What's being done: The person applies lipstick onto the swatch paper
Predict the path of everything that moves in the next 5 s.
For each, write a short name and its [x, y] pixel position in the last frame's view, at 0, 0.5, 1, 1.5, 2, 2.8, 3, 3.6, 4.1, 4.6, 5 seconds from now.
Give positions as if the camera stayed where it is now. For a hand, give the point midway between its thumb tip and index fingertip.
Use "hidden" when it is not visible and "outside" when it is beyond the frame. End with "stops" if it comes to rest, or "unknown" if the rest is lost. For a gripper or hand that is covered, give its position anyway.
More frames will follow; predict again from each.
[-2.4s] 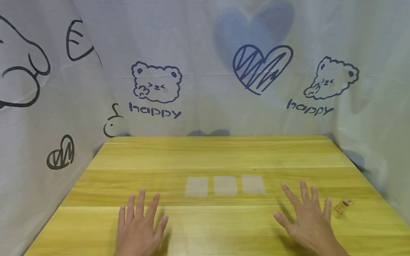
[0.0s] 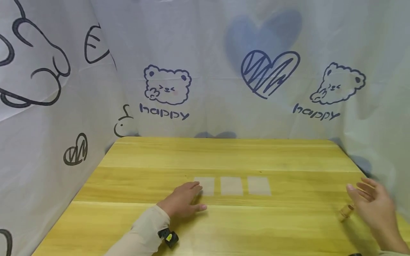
red lipstick in silver tube: [345, 213] [345, 213] [345, 213] [346, 212] [346, 212] [329, 194] [323, 189] [305, 180] [287, 176] [270, 176] [258, 180]
clear lipstick cap: [350, 209] [350, 209] [350, 209] [349, 209] [349, 208] [329, 188] [322, 183] [302, 173] [283, 170] [266, 170] [253, 174]
right hand: [346, 178] [340, 185] [333, 192] [330, 201] [333, 204] [317, 187] [310, 184] [293, 179] [278, 176] [264, 177] [254, 179]

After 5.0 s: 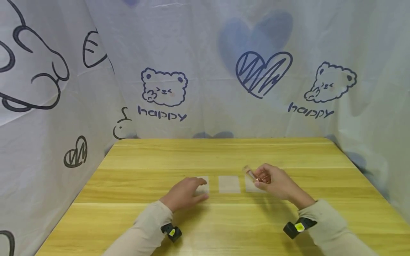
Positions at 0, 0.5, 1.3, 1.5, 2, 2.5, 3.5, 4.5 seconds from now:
red lipstick in silver tube: [254, 177] [244, 182] [234, 189] [232, 191] [230, 191] [237, 188] [243, 186] [241, 186]
clear lipstick cap: [249, 171] [237, 179] [226, 188] [225, 189] [222, 191] [220, 188] [215, 198] [213, 209]
left hand: [206, 186] [218, 184] [225, 189] [227, 190] [224, 191] [217, 186] [215, 199] [214, 207]
right hand: [250, 177] [241, 181] [231, 186] [229, 188] [228, 189] [234, 186] [241, 184] [239, 185]

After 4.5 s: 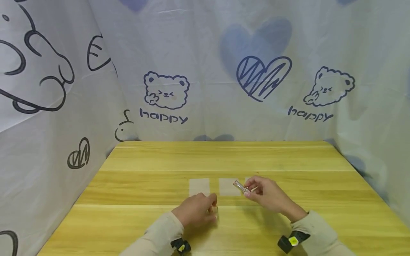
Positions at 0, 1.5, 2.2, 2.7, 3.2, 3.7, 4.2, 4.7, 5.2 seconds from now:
red lipstick in silver tube: [242, 188] [230, 181] [230, 180] [230, 179] [230, 176] [230, 177] [230, 176] [228, 175] [226, 174]
left hand: [214, 209] [226, 176] [225, 175] [226, 174] [225, 170] [225, 172] [224, 171] stops
right hand: [240, 187] [229, 180] [229, 179] [229, 177] [229, 175] stops

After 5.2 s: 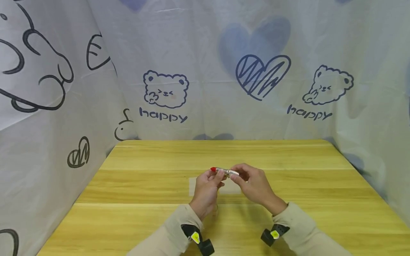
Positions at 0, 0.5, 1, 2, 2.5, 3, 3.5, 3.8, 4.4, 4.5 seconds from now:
red lipstick in silver tube: [226, 172] [224, 172] [223, 172] [214, 175] [213, 179] [210, 179] [209, 177] stops
left hand: [222, 168] [221, 168] [216, 173] [199, 173] [195, 174] [196, 181] [195, 183] stops
right hand: [228, 171] [226, 172] [224, 171] [215, 173] [213, 177] [211, 176] unknown

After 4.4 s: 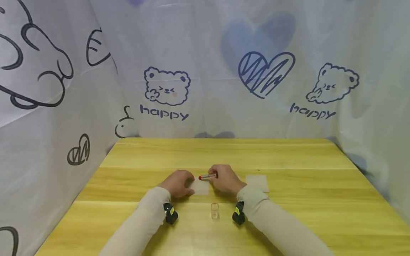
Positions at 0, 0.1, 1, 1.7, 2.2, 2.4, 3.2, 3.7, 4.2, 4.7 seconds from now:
red lipstick in silver tube: [208, 176] [208, 176] [207, 178] [207, 183] [206, 187] [206, 186] [214, 180] [226, 176] [237, 174] [238, 174]
right hand: [207, 173] [207, 173] [206, 175] [207, 179] [205, 183] [205, 183] [214, 177] [225, 173] [236, 171] [237, 171]

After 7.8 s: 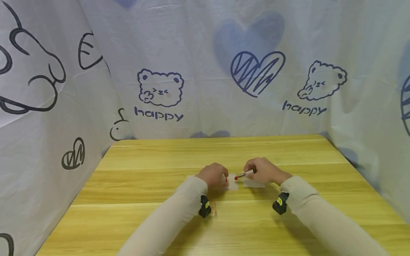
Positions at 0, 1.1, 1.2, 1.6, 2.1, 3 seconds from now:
red lipstick in silver tube: [244, 174] [258, 171] [257, 171] [256, 171] [258, 174] [261, 179]
left hand: [226, 179] [243, 194] stops
right hand: [242, 172] [255, 168] [254, 168] [254, 168] [256, 171] [258, 176]

